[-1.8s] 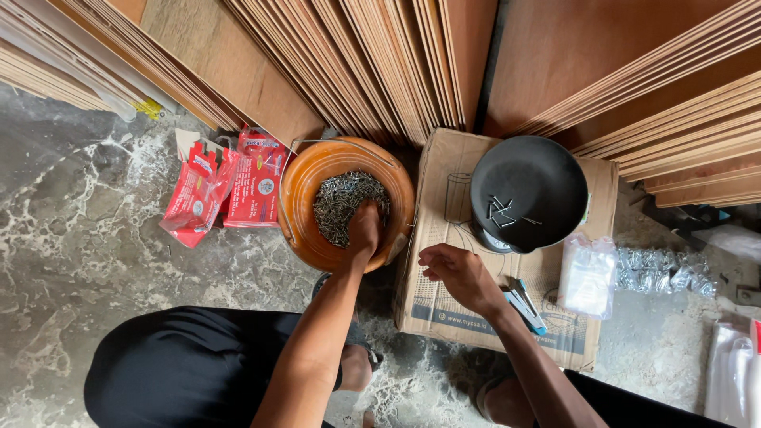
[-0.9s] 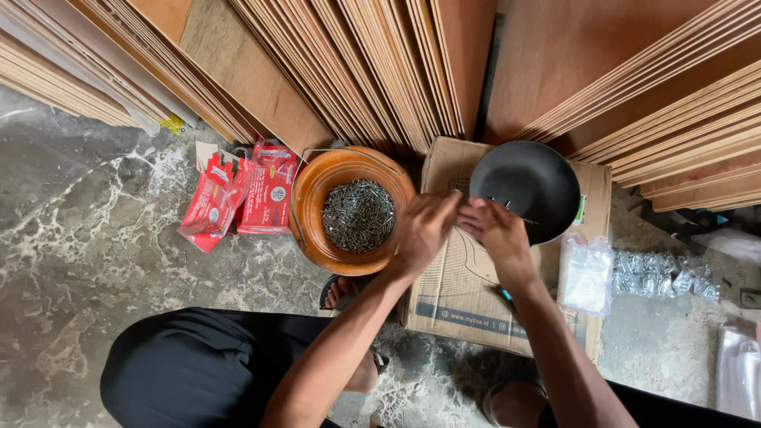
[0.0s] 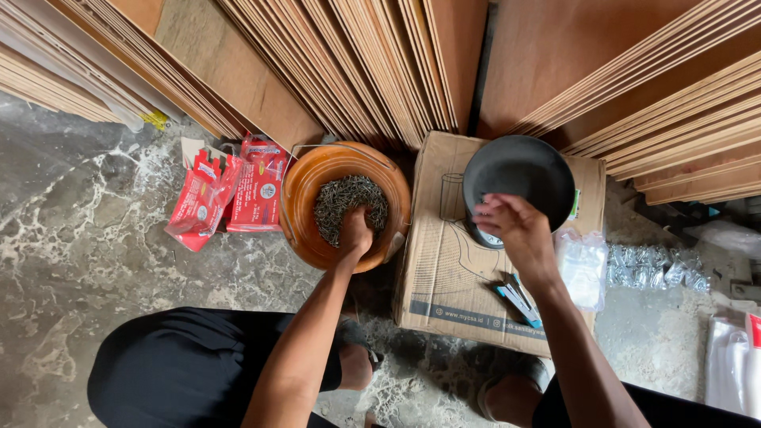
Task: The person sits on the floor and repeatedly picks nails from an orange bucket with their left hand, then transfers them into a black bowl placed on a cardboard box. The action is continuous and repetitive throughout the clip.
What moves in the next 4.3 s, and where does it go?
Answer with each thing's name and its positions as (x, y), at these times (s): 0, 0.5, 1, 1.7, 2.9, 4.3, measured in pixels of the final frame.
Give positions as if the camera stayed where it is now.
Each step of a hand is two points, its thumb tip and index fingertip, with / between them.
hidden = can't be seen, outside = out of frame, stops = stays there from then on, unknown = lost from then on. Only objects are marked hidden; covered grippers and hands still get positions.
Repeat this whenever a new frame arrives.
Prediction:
left hand: (368, 225)/(371, 213) (380, 222)/(373, 213) (382, 227)/(382, 224) (377, 214)/(375, 216) (399, 186)/(402, 184) (373, 228)/(374, 228)
right hand: (495, 203)/(485, 200) (427, 249)/(416, 244) (430, 251)/(415, 246) (434, 255)/(422, 249) (526, 194)/(509, 199) (443, 233)/(435, 234)

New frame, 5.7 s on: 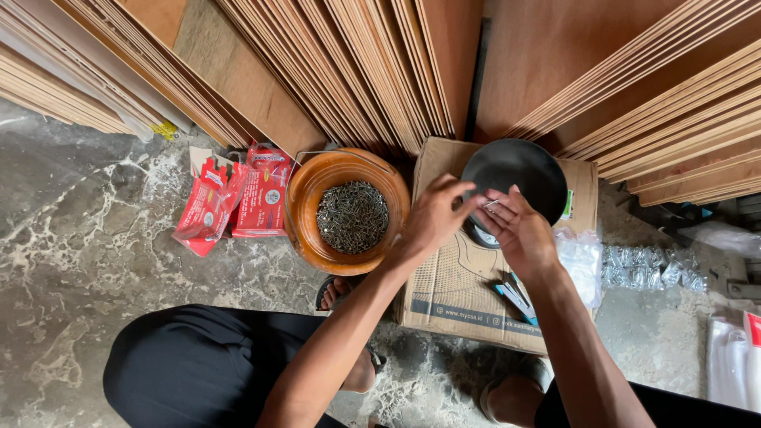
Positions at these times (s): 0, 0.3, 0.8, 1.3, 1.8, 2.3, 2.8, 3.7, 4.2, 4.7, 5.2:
small bunch of nails: hidden hidden hidden hidden hidden hidden (424, 190) (504, 212) hidden hidden hidden
left hand: (479, 197)/(475, 189) (400, 193)/(402, 191) (372, 233)/(373, 219) (385, 238)/(387, 227) (380, 242)/(380, 232) (380, 217)/(381, 216) (421, 195)/(425, 196) (382, 205)/(386, 199) (373, 235)/(376, 221) (378, 236)/(380, 234) (374, 237)/(378, 236)
right hand: (515, 188)/(488, 194) (522, 190)/(503, 195) (471, 197)/(448, 212) (438, 232)/(426, 244) (436, 233)/(425, 245) (439, 232)/(429, 244) (458, 215)/(446, 217) (519, 191)/(502, 197) (452, 220)/(442, 217) (447, 234)/(436, 229) (444, 235)/(436, 232)

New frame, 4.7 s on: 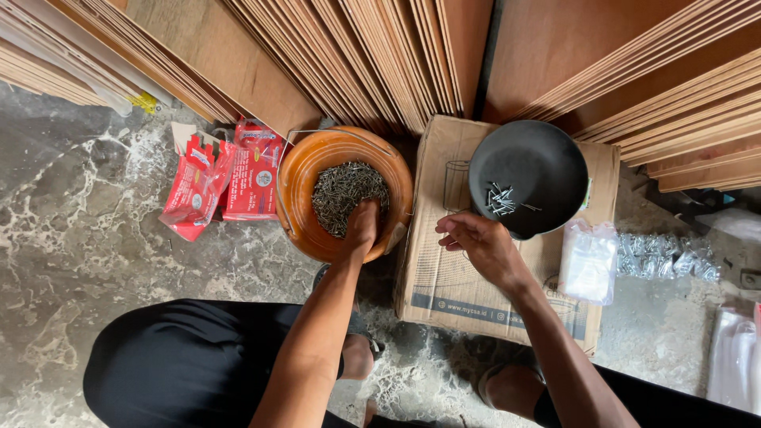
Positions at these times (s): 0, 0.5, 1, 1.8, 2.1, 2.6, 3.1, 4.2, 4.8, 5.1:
small bunch of nails: hidden hidden hidden (479, 188) (497, 195) (522, 211) hidden hidden hidden hidden
left hand: (375, 222)/(378, 219) (371, 221)/(376, 220) (369, 211)/(372, 200) (477, 191)/(484, 183) (490, 203)/(493, 187) (377, 201)/(385, 194) (365, 220)/(374, 206) (374, 200)/(374, 199) (482, 216)/(494, 202) (444, 189)/(458, 177)
right hand: (450, 227)/(439, 222) (447, 228)/(438, 224) (446, 236)/(435, 230) (502, 178)/(475, 183) (524, 185)/(493, 194) (542, 184)/(527, 184) (445, 235)/(434, 225) (444, 248)/(430, 237) (507, 186)/(485, 186) (540, 189)/(521, 191)

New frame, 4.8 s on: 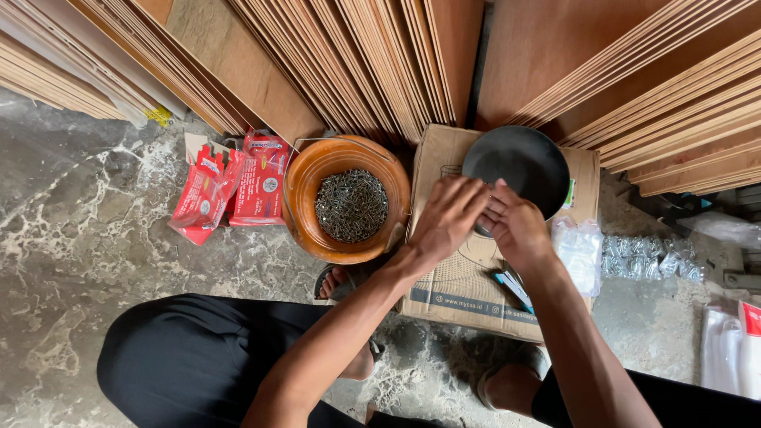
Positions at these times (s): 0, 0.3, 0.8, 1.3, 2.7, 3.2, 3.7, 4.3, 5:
small bunch of nails: hidden hidden hidden hidden hidden (394, 185) (482, 192) hidden hidden
left hand: (477, 209)/(487, 196) (442, 186)/(455, 175) (370, 220)/(375, 204) (373, 219)/(377, 203) (373, 219)/(375, 211) (395, 192)/(396, 196) (485, 200)/(487, 183) (374, 219)/(380, 204) (376, 229)/(377, 221)
right hand: (499, 182)/(480, 184) (528, 183)/(512, 187) (506, 192)/(493, 188) (436, 234)/(424, 228) (433, 246)/(421, 241) (446, 237)/(433, 226) (518, 178)/(486, 184) (523, 179)/(507, 185) (444, 236)/(431, 227)

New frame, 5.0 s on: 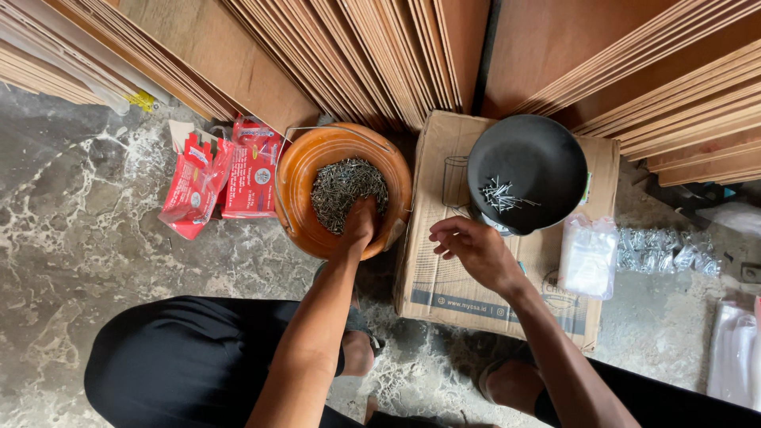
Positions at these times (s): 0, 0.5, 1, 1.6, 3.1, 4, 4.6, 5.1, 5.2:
left hand: (374, 223)/(375, 213) (371, 218)/(371, 214) (365, 212)/(368, 210) (396, 174)/(401, 173) (369, 216)/(374, 206) (371, 219)/(378, 211) (373, 194)/(377, 193) (486, 199)/(502, 188) (497, 208)/(514, 206)
right hand: (445, 239)/(431, 230) (436, 242)/(424, 236) (440, 243)/(429, 237) (448, 235)/(438, 225) (453, 226)/(444, 219) (440, 238)/(430, 232) (447, 237)/(436, 229) (508, 188)/(491, 190) (528, 181)/(500, 186)

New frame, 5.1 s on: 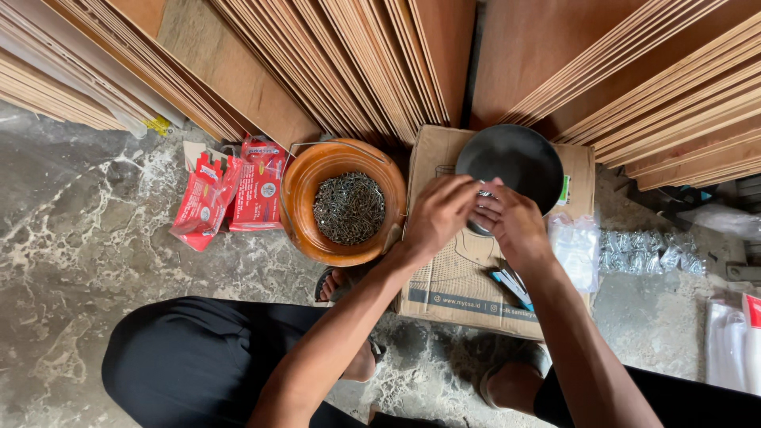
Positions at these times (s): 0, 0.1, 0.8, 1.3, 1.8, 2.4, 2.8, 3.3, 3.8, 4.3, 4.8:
small bunch of nails: hidden hidden hidden hidden hidden hidden (421, 171) (496, 195) (510, 200) hidden hidden
left hand: (472, 195)/(485, 183) (482, 201)/(496, 198) (365, 224)/(371, 214) (373, 227)/(377, 219) (369, 223)/(373, 223) (370, 209)/(372, 205) (413, 177)/(418, 177) (473, 189)/(484, 178) (368, 200)/(373, 196) (371, 218)/(373, 208) (373, 223)/(374, 221)
right hand: (491, 184)/(477, 187) (509, 179)/(485, 185) (503, 176)/(492, 181) (439, 221)/(431, 221) (437, 223)/(428, 223) (440, 230)/(432, 227) (462, 211)/(453, 197) (518, 176)/(490, 183) (521, 179)/(519, 182) (459, 198)/(442, 209) (425, 221)/(416, 236)

